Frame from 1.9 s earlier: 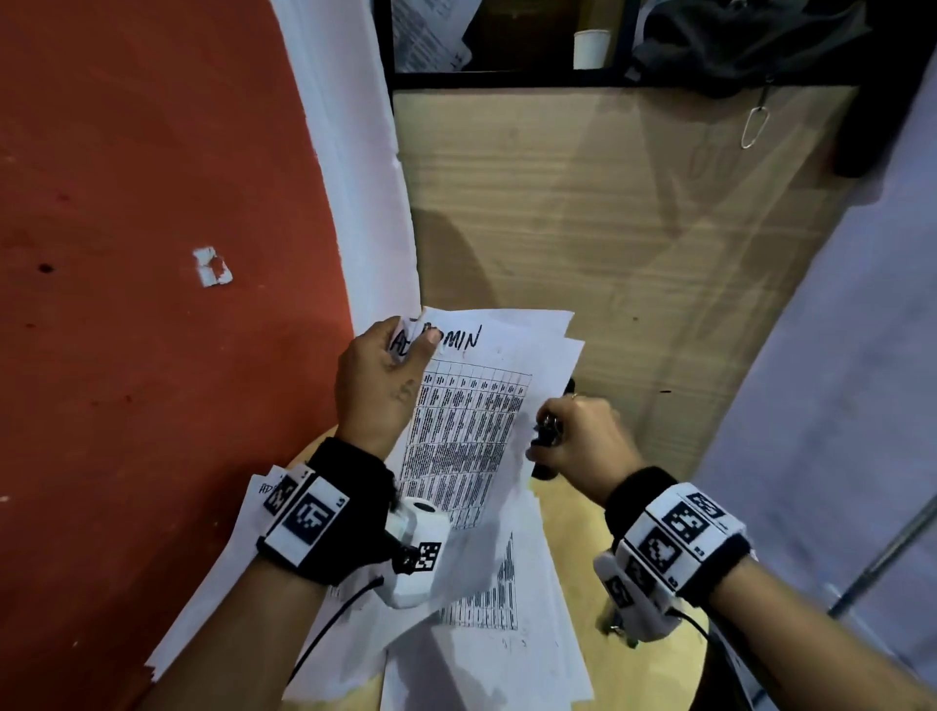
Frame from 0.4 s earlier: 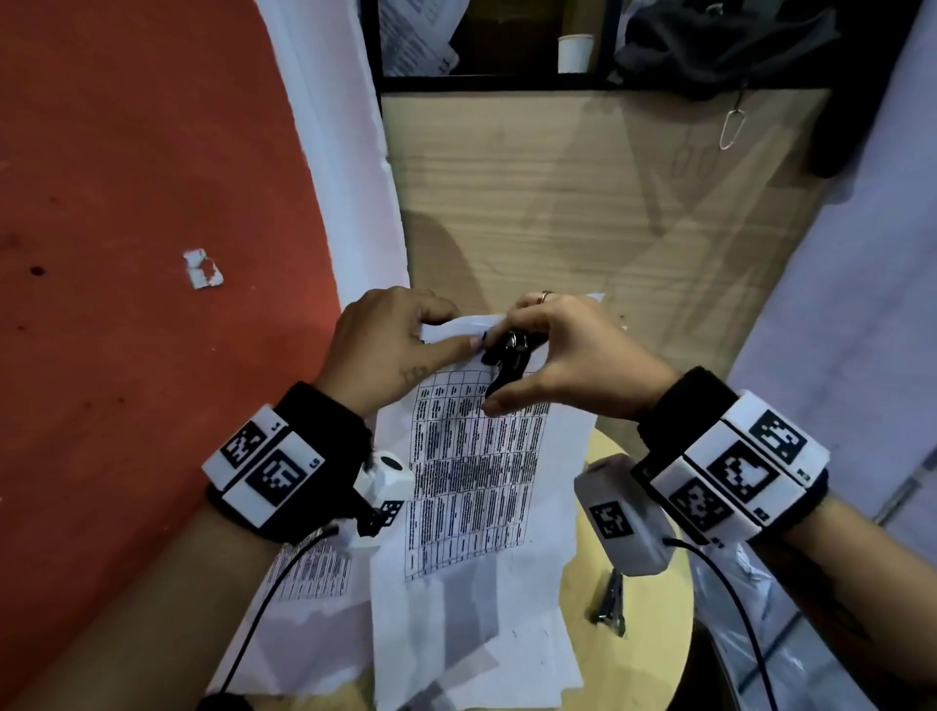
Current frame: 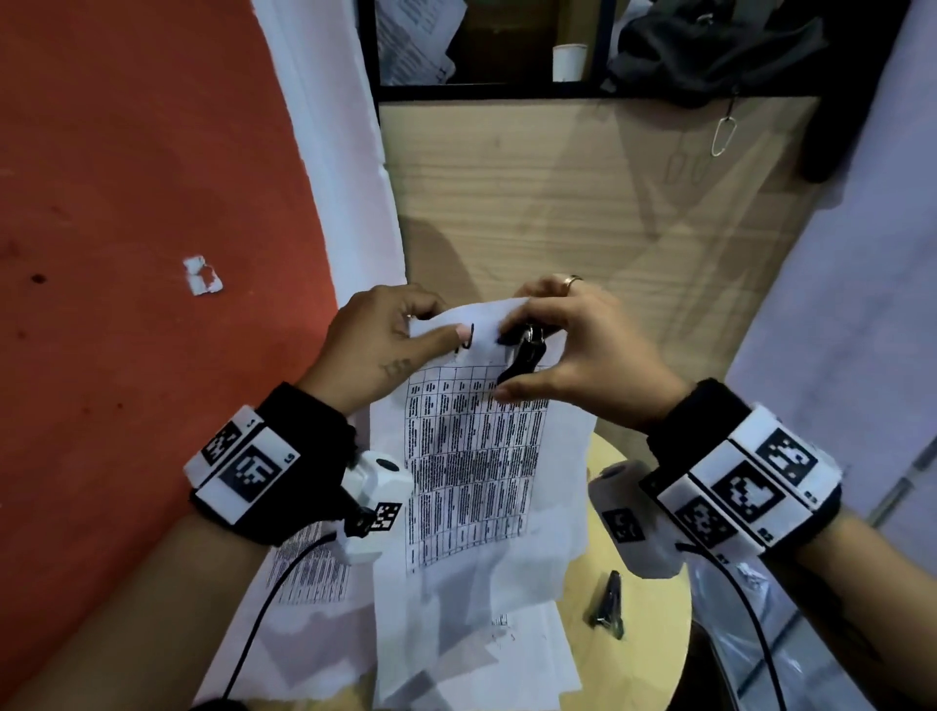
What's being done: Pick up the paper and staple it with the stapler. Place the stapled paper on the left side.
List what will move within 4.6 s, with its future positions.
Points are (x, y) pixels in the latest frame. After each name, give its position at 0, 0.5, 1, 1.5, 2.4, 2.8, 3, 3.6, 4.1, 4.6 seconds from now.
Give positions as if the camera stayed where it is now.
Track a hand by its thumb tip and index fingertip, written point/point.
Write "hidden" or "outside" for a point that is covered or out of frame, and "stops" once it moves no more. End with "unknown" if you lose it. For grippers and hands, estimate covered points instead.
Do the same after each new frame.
small black staple remover: (523, 352) (547, 342) (550, 339) (540, 338) (486, 349) (490, 350) (492, 349) (498, 338) (524, 379) (535, 521)
printed ADMIN paper set: (476, 476) (480, 485) (487, 483) (489, 471) (491, 498) (487, 502) (489, 513) (500, 503) (440, 498) (300, 540)
left hand: (472, 321)/(456, 342) (464, 345)/(457, 336) (462, 367)/(447, 355) (477, 339)/(460, 351) (490, 349)/(460, 358) (470, 358)/(457, 361) (469, 358)/(462, 370) (467, 344)/(471, 347) (431, 363)/(413, 382) (306, 425)/(297, 429)
right hand: (484, 402)/(494, 345) (503, 396)/(514, 344) (502, 395)/(516, 345) (500, 385)/(516, 328) (468, 373)/(462, 321) (469, 368)/(466, 325) (463, 370)/(468, 331) (461, 365)/(474, 322) (489, 391)/(504, 371) (521, 538)/(529, 527)

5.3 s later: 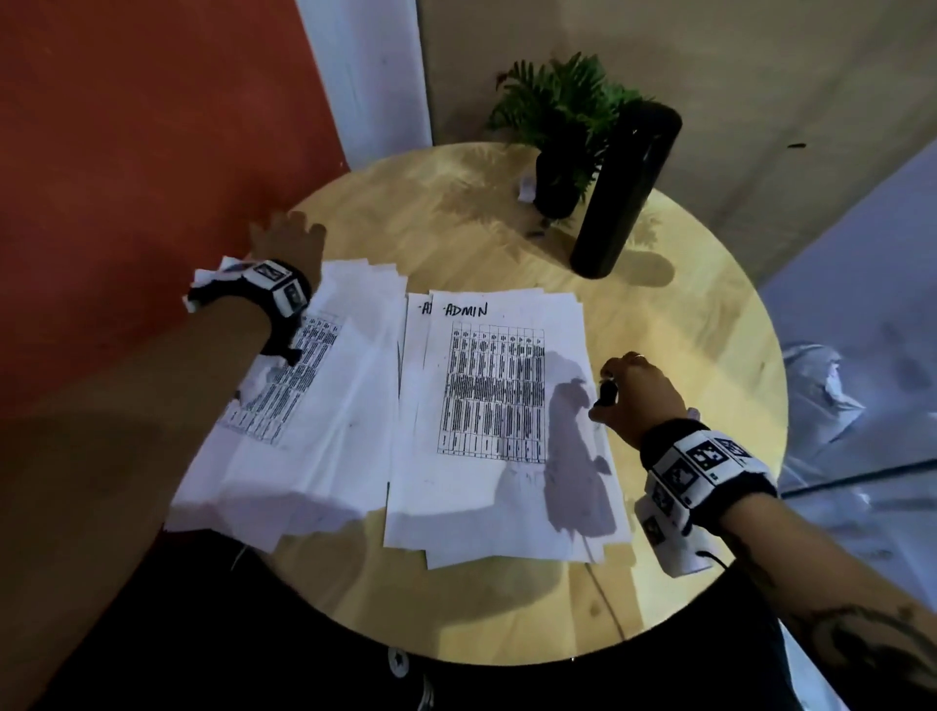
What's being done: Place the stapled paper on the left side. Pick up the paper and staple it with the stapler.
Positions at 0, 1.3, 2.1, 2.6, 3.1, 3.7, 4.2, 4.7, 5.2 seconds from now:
small black staple remover: (606, 393) (590, 255) hidden hidden hidden hidden hidden hidden (750, 94)
printed ADMIN paper set: (498, 418) (548, 363) (817, 323) hidden hidden hidden hidden hidden (556, 220)
left hand: (303, 266)/(309, 236) (490, 316)/(487, 295) unknown
right hand: (596, 410)/(604, 388) (562, 303)/(568, 252) unknown

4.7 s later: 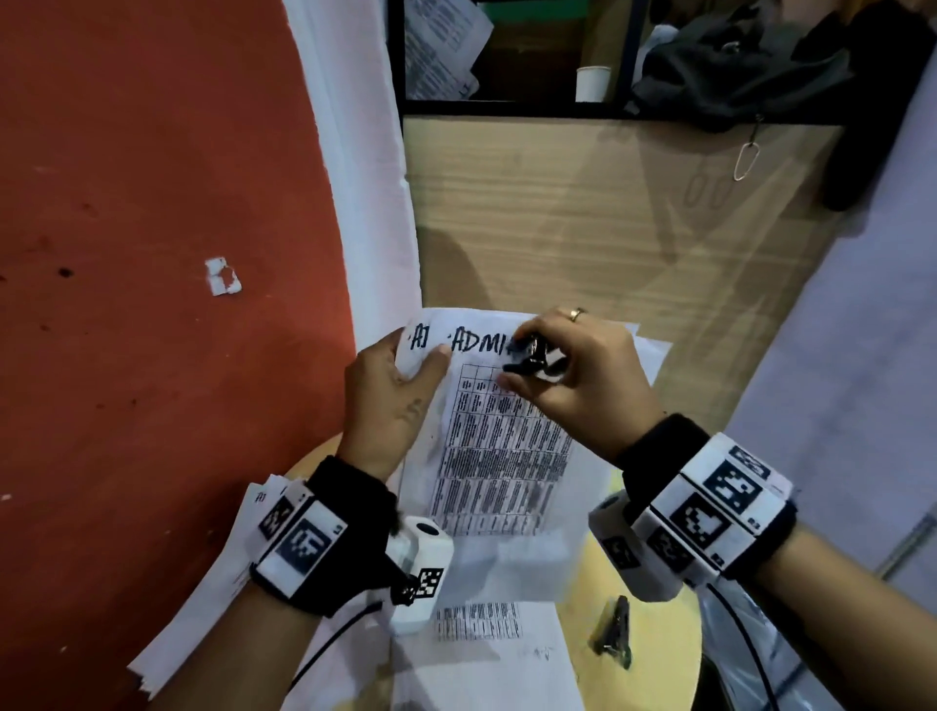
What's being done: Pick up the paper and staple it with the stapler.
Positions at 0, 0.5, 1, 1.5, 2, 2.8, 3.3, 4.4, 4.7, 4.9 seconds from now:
small black staple remover: (531, 356) (549, 404) (521, 374) (531, 369) (510, 351) (519, 355) (582, 314) (484, 397) (511, 370) (512, 386)
printed ADMIN paper set: (505, 457) (484, 436) (497, 446) (516, 468) (518, 480) (527, 505) (520, 499) (512, 510) (515, 512) (488, 499)
left hand: (451, 334)/(452, 337) (452, 350)/(448, 346) (488, 362)/(469, 352) (483, 349)/(464, 364) (485, 337)/(476, 347) (499, 337)/(484, 349) (476, 344)/(471, 339) (478, 356)/(466, 376) (481, 363)/(478, 367) (451, 353)/(446, 349)
right hand: (493, 374)/(511, 346) (526, 429)/(533, 392) (495, 414)/(499, 366) (501, 409)/(507, 361) (487, 375)/(492, 323) (490, 371)/(495, 332) (527, 323)/(548, 311) (476, 381)/(476, 380) (482, 373)/(486, 379) (485, 402)/(496, 414)

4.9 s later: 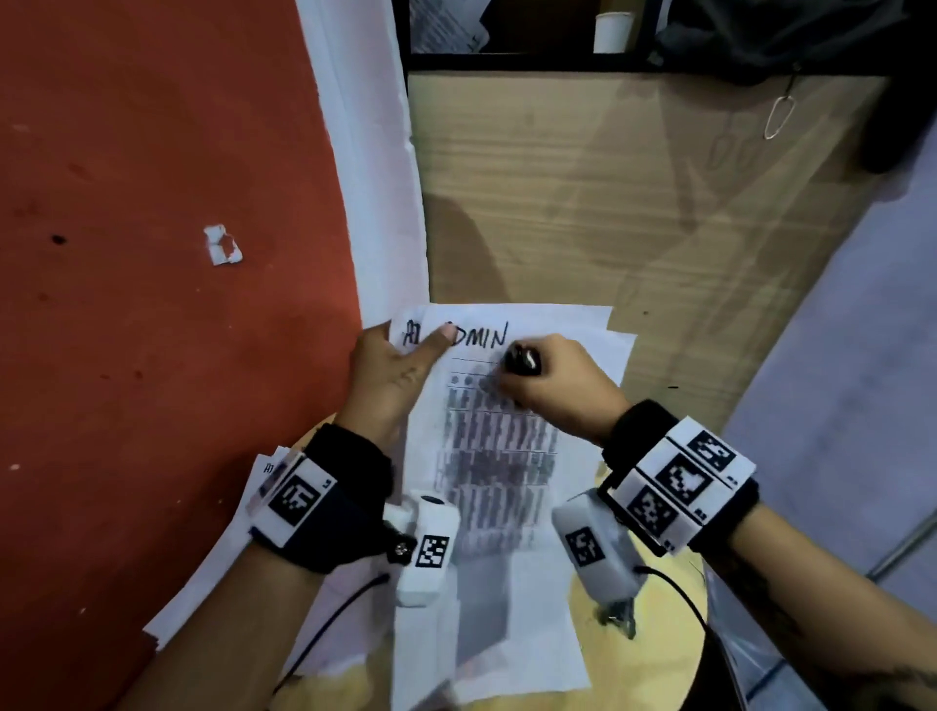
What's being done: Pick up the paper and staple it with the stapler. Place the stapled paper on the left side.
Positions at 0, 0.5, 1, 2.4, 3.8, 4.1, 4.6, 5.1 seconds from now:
small black staple remover: (521, 359) (564, 482) (581, 538) (513, 583) (547, 404) (560, 357) (619, 277) (508, 285)
printed ADMIN paper set: (495, 476) (300, 481) (267, 556) (238, 536) stops
printed ADMIN paper set: (522, 636) (522, 636) (522, 636) (484, 512) (517, 451) (532, 423) (523, 407) (511, 427)
left hand: (457, 323)/(451, 320) (315, 326)/(317, 337) (296, 435)/(279, 434) (422, 525)/(407, 501) (479, 476)/(473, 470) (477, 396)/(428, 374) (470, 319)/(471, 303) (463, 293)/(471, 282)
right hand: (492, 376)/(504, 388) (558, 496)/(582, 493) (574, 545)/(587, 549) (510, 584)/(511, 558) (533, 405)/(534, 401) (545, 364)/(546, 367) (574, 255)/(586, 285) (470, 332)/(498, 243)

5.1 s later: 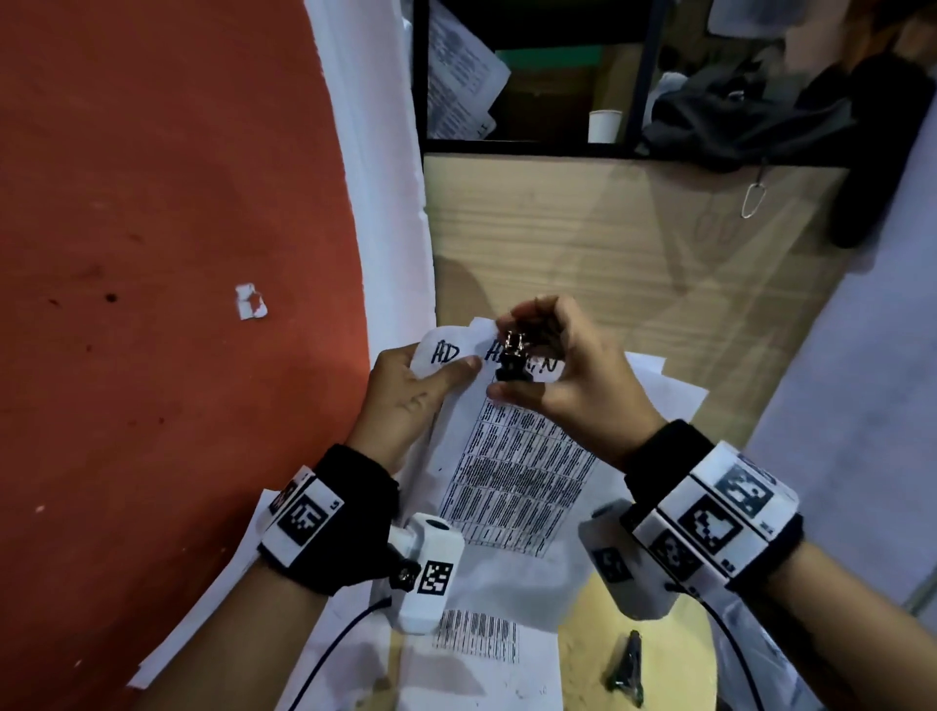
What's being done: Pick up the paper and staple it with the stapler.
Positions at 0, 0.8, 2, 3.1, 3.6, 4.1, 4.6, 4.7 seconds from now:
small black staple remover: (515, 352) (514, 358) (527, 362) (559, 419) (526, 402) (533, 397) (499, 374) (497, 372)
printed ADMIN paper set: (520, 476) (522, 495) (538, 517) (476, 471) (489, 468) (504, 479) (504, 492) (505, 499)
left hand: (476, 357)/(483, 347) (496, 347)/(507, 327) (489, 370)/(503, 344) (473, 360)/(464, 349) (474, 380)/(458, 350) (484, 385)/(459, 398) (490, 378)/(487, 367) (489, 373)/(486, 369)
right hand: (482, 392)/(508, 317) (481, 388)/(495, 335) (495, 391)/(505, 347) (538, 445)/(544, 407) (509, 442)/(504, 397) (512, 440)/(507, 387) (480, 405)/(485, 351) (479, 400)/(485, 348)

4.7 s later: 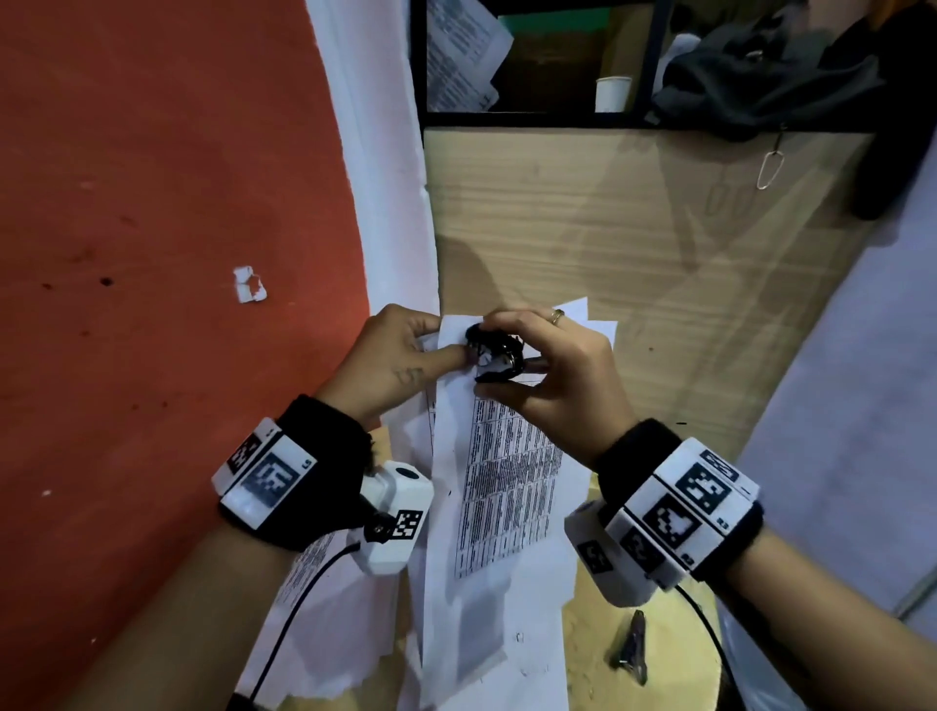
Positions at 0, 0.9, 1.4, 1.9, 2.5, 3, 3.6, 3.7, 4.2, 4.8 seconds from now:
small black staple remover: (496, 353) (503, 362) (506, 353) (519, 346) (515, 345) (511, 351) (527, 324) (534, 322) (599, 455) (586, 544)
printed ADMIN paper set: (505, 484) (512, 498) (493, 494) (500, 492) (497, 473) (489, 464) (509, 461) (512, 465) (431, 527) (333, 545)
left hand: (488, 354)/(485, 350) (484, 358)/(496, 340) (482, 358)/(493, 344) (484, 358)/(496, 342) (505, 361)/(506, 333) (505, 354)/(475, 366) (509, 346)/(508, 338) (514, 341)/(511, 332) (412, 393)/(418, 392) (326, 460)/(326, 456)
right hand: (478, 383)/(483, 328) (482, 382)/(487, 343) (478, 379)/(487, 338) (481, 381)/(500, 332) (484, 370)/(500, 343) (483, 375)/(503, 343) (480, 349)/(507, 328) (487, 342)/(514, 325) (567, 471)/(585, 456) (570, 563)/(580, 547)

